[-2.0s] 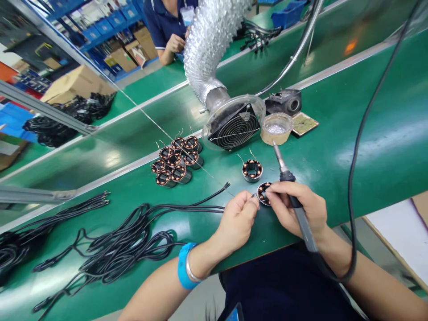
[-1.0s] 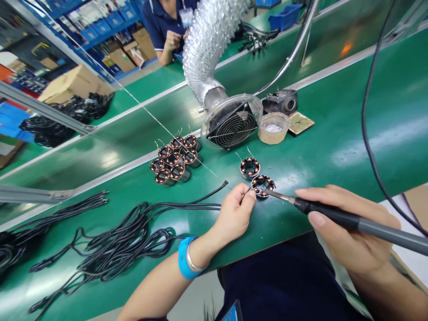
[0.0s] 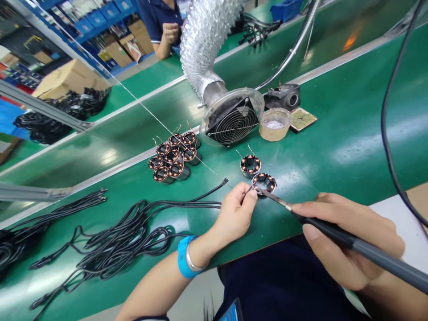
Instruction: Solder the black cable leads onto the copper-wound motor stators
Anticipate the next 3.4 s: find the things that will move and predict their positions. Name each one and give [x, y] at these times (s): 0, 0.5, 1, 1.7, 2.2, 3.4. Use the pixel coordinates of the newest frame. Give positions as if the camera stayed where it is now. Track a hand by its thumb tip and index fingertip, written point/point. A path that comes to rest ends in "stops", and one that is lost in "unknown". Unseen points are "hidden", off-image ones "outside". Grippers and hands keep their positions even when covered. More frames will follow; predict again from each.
soldering iron: [344, 238] [348, 221] [326, 160] [291, 201] [287, 199] [305, 194]
copper-wound motor stator: [263, 185] [263, 185] [263, 185] [263, 187] [263, 187] [270, 202]
black power cable: [138, 248] [137, 248] [138, 248] [139, 240] [140, 236] [109, 263]
left hand: [256, 189]/[251, 202] [257, 190]/[251, 203] [259, 188]/[255, 201] [260, 198]/[253, 204] [258, 195]/[255, 197] [240, 167]/[245, 163]
right hand: [308, 219]/[295, 210] [313, 208]/[304, 194] [301, 148]/[299, 131] [265, 195]/[263, 194] [265, 195]/[258, 189] [277, 201]/[278, 187]

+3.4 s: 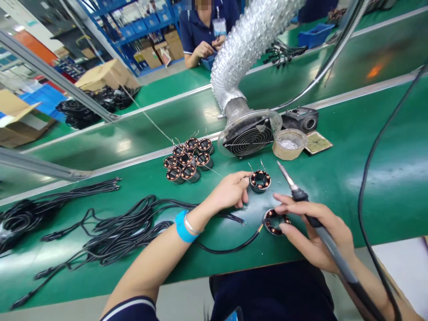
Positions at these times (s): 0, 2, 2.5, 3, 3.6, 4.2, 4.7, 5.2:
soldering iron: [313, 219] hidden hidden [306, 204] [292, 219] [298, 209] [277, 220] [289, 199]
copper-wound motor stator: [276, 221] [278, 237] stops
copper-wound motor stator: [260, 181] hidden hidden [264, 207] [272, 208] [266, 202] [256, 204] [262, 203]
black power cable: [120, 230] [120, 230] [120, 230] [129, 238] [125, 237] [130, 233] stops
thin silver solder wire: [154, 123] [154, 123] [174, 131] [188, 128] [191, 119] stops
left hand: [249, 180]/[254, 176] [266, 225]/[266, 226] [181, 193]/[178, 197] [216, 212]/[212, 218] [257, 208]/[259, 216] [255, 196]/[261, 201] [247, 189]/[243, 203] [255, 201]/[249, 209]

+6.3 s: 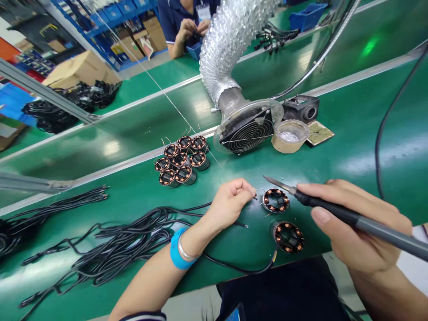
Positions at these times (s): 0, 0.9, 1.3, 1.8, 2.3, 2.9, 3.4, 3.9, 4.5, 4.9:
soldering iron: [344, 214] [339, 213] [339, 228] [342, 228] [345, 226] [344, 224] [299, 208] [300, 208] [312, 211] [348, 222]
left hand: [257, 190]/[253, 196] [256, 190]/[252, 199] [256, 191]/[252, 199] [257, 191]/[253, 199] [257, 191]/[253, 199] [257, 191]/[253, 199] [264, 195]/[255, 205] [261, 192]/[251, 202] [256, 194]/[252, 205] [256, 196]/[251, 206]
right hand: [309, 204]/[305, 186] [303, 204]/[296, 195] [305, 216]/[294, 205] [304, 216]/[294, 205] [311, 215]/[301, 202] [309, 214]/[302, 199] [268, 194]/[259, 191] [271, 200]/[266, 192] [283, 198]/[275, 186] [313, 212]/[304, 205]

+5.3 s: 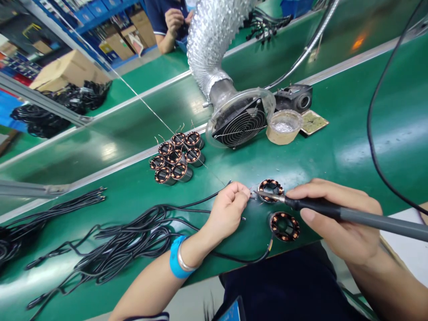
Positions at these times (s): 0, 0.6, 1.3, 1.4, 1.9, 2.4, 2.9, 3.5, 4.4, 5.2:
soldering iron: [336, 211] [343, 225] [290, 209] [282, 210] [290, 215] [292, 203] [302, 208] [350, 227] [357, 246] [365, 221]
copper-wound motor stator: [271, 191] [271, 191] [260, 195] [261, 195] [264, 193] [267, 191] stops
left hand: [252, 189]/[246, 200] [252, 190]/[246, 200] [249, 190]/[246, 209] [248, 191]/[247, 210] [254, 193]/[248, 207] [256, 194]/[249, 203] [252, 192]/[248, 205] [252, 194]/[251, 208] stops
right hand: [302, 205]/[292, 198] [308, 214]/[294, 206] [265, 195]/[255, 193] [263, 195]/[251, 196] [266, 200]/[255, 198] [268, 196]/[263, 188] [276, 199]/[267, 191] [312, 218]/[301, 208] [319, 228]/[305, 219] [324, 202]/[317, 193]

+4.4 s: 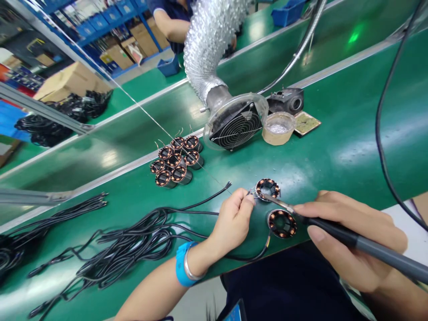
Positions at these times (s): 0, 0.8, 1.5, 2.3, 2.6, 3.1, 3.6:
soldering iron: [344, 235] [352, 212] [302, 186] [288, 195] [291, 196] [289, 194] [280, 196]
black power cable: [128, 243] [127, 245] [200, 211] [125, 246] [119, 250] [120, 247] [120, 252]
left hand: [251, 195]/[251, 209] [251, 193]/[249, 207] [255, 190]/[245, 203] [260, 200]/[247, 204] [258, 196]/[251, 202] [255, 192]/[246, 197] [253, 195]/[255, 198]
right hand: [311, 221]/[297, 213] [315, 197]/[308, 188] [275, 186]/[275, 173] [267, 193]/[259, 184] [266, 193]/[261, 185] [265, 194]/[261, 185] [260, 193]/[250, 188]

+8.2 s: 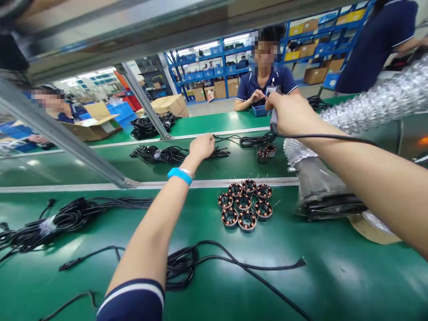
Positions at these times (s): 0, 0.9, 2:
soldering iron: hidden [386, 320] outside
black power cable: [234, 139] [247, 156] [247, 156]
copper-wound motor stator: [229, 218] [243, 216] [315, 269]
copper-wound motor stator: [247, 221] [247, 221] [356, 271]
left hand: [214, 141]/[214, 143] [244, 220]/[234, 218] [321, 297]/[315, 253]

